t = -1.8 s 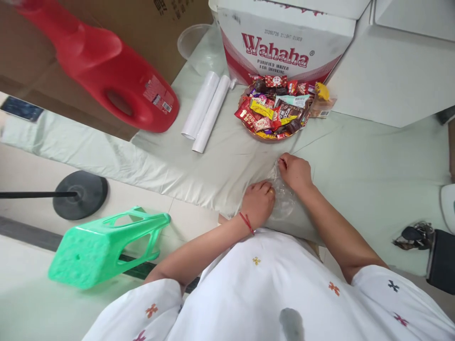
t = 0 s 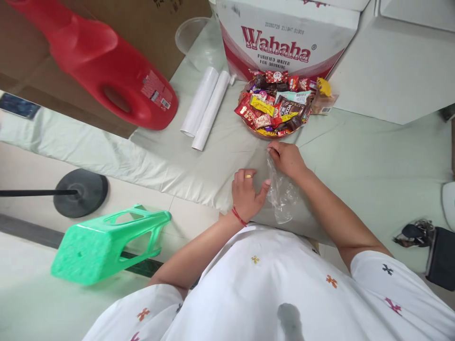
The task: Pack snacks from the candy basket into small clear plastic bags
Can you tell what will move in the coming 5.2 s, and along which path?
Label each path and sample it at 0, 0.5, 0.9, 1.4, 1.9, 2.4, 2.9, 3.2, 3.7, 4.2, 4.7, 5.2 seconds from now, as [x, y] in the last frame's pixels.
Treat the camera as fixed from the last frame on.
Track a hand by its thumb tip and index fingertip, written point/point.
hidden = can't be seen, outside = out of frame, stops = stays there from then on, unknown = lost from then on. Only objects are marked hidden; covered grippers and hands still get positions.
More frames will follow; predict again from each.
clear plastic bag: [281, 192] [291, 194] [291, 198] [270, 191] [273, 194] [294, 179] [298, 165] [308, 168] [310, 166] [299, 171] [299, 170] [289, 176]
left hand: [268, 180]/[258, 177] [289, 196]/[279, 188] [280, 190]/[282, 189] [240, 172]/[235, 176] [244, 162]/[241, 165] [270, 150]/[268, 151] [270, 148]/[266, 146] [279, 145]/[275, 147] [278, 143]/[275, 152] [259, 144]/[255, 147] [283, 164]/[281, 155] [278, 184]/[277, 159]
right hand: [270, 149]/[267, 152] [276, 151]/[275, 153] [278, 155]/[276, 157] [286, 158]/[284, 160] [296, 170]/[292, 173] [322, 158]/[319, 162] [303, 172]/[307, 158] [283, 181]/[278, 179] [298, 193]/[293, 190] [275, 205]/[269, 204] [272, 210]/[267, 209] [279, 124]/[280, 104]

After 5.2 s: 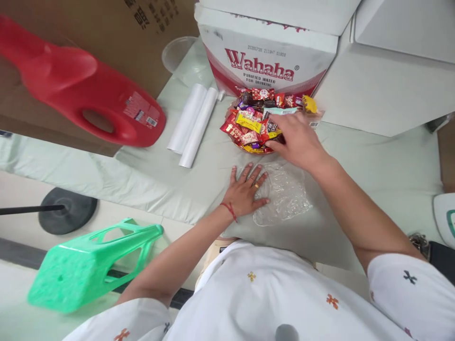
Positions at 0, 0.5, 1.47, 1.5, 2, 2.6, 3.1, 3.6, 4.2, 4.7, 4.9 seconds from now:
clear plastic bag: [281, 193] [281, 193] [281, 193] [281, 193] [281, 193] [281, 193] [281, 193] [281, 193] [281, 197] [265, 198] [264, 201]
round basket of candy: [260, 124] [257, 125] [262, 124] [262, 125] [259, 134] stops
red snack packet: hidden hidden hidden hidden [266, 106] [242, 73] [287, 197] [274, 190] [274, 190] [271, 187] [273, 183]
long yellow candy bar: [249, 122] [260, 122] [243, 147] stops
left hand: [269, 200]/[267, 174] [269, 199]/[267, 175] [268, 198]/[267, 175] [268, 198]/[267, 175] [267, 196]/[266, 175] [268, 198]/[267, 175] [270, 208]/[264, 171] [269, 208]/[264, 171] [269, 209]/[267, 173] [267, 205]/[267, 175] [254, 199]/[257, 177]
right hand: [265, 143]/[267, 123] [263, 124]/[263, 116] [258, 104]/[259, 93] [262, 103]/[262, 95] [262, 102]/[263, 104] [248, 75]/[263, 77] [291, 190]/[296, 190] [272, 148]/[272, 143] [305, 176]/[309, 178] [270, 193]/[269, 188] [261, 198]/[263, 188]

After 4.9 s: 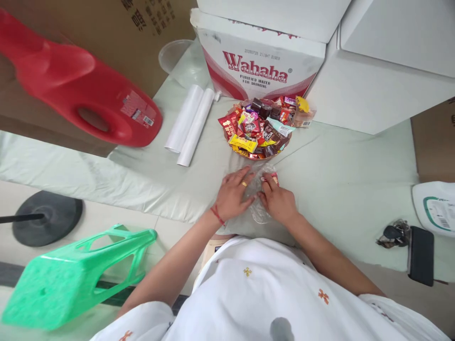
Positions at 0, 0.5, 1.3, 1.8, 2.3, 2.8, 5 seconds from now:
clear plastic bag: [263, 196] [263, 196] [262, 196] [259, 187] [256, 184] [257, 187] hidden
red snack packet: [270, 179] [264, 185] [263, 186] [259, 187] [257, 182] [258, 186] hidden
left hand: [253, 194]/[255, 174] [256, 181]/[262, 176] [251, 229]/[259, 199] [245, 185]/[241, 183] [249, 187]/[249, 188] [255, 194]/[263, 187] [220, 177]/[222, 178]
right hand: [260, 193]/[260, 185] [267, 201]/[257, 195] [282, 192]/[277, 192] [275, 183]/[278, 179] [259, 185]/[257, 186] [262, 193]/[255, 174] [400, 168]/[389, 168]

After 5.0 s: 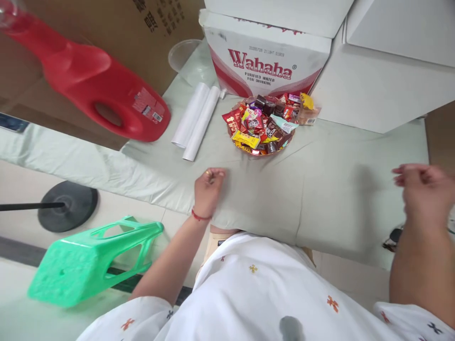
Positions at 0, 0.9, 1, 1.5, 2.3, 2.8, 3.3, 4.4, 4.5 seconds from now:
round basket of candy: [259, 128] [259, 128] [259, 128] [275, 143] [263, 151] [253, 144] stops
yellow and clear snack packets: [308, 109] [308, 109] [308, 109] [308, 109] [308, 109] [308, 109] [293, 114] [264, 130] [264, 130]
left hand: [222, 172]/[224, 173] [235, 111]/[229, 115] [235, 114]/[229, 118] [241, 153]/[244, 156] [249, 105]/[246, 102] unknown
right hand: [408, 167]/[396, 168] [337, 192]/[335, 194] [336, 190]/[333, 192] [291, 155]/[295, 151] [288, 161]/[289, 155] unknown

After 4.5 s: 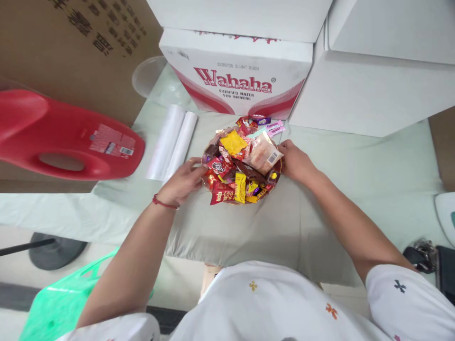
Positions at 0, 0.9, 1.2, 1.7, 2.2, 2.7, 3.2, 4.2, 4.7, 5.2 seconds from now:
round basket of candy: [242, 164] [239, 193] [235, 194] [240, 195] [238, 194] [238, 194] [236, 194] [244, 156] [248, 143] [248, 143]
crumpled white paper strip: hidden hidden hidden hidden hidden hidden hidden hidden [207, 190] [254, 227]
bunch of pink and red candies: [274, 128] [275, 130] [232, 192] [234, 187] stops
bunch of small red candies: [246, 126] [246, 126] [246, 126] [232, 128] [256, 139] [233, 159] [240, 205] [240, 205] hidden hidden
purple and red candy: [261, 119] [261, 119] [261, 119] [261, 119] [261, 119] [261, 119] [261, 119] [311, 136] [238, 138] hidden
left hand: [215, 165]/[208, 166] [215, 210]/[210, 204] [214, 211]/[210, 205] [214, 211]/[214, 200] [213, 212]/[212, 201] [214, 209]/[211, 204] [215, 209]/[211, 205] [220, 182]/[214, 175] [215, 179]/[213, 170] [259, 230]/[254, 221]
right hand: [278, 164]/[274, 154] [276, 137]/[269, 135] [241, 192]/[224, 182] [232, 150]/[225, 141] [253, 141]/[255, 136] [233, 162]/[223, 159] [229, 184]/[225, 160] [302, 136]/[300, 139] [224, 141]/[229, 123] [260, 232]/[256, 218]

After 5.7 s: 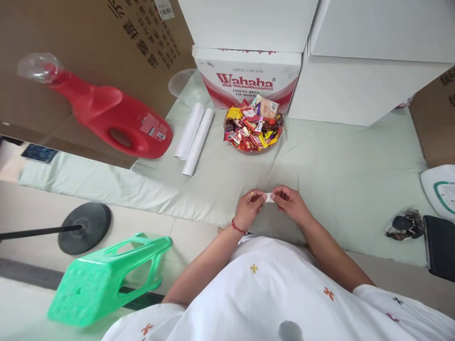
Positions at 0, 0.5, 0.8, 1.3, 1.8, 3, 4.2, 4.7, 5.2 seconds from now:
crumpled white paper strip: [269, 197] [269, 196] [269, 197] [272, 199] [281, 202] [263, 194] [265, 203] [281, 209] [267, 193]
left hand: [269, 195]/[265, 199] [269, 191]/[266, 193] [267, 195]/[261, 195] [270, 199]/[263, 201] [280, 203]/[277, 203] [254, 189]/[249, 196] [257, 197]/[253, 202] [269, 208]/[269, 213] [270, 199]/[264, 202]
right hand: [270, 195]/[272, 196] [267, 203]/[268, 197] [273, 202]/[276, 204] [275, 207]/[276, 202] [282, 204]/[281, 204] [294, 198]/[295, 202] [273, 214]/[272, 195] [302, 195]/[293, 193] [281, 203]/[273, 197]

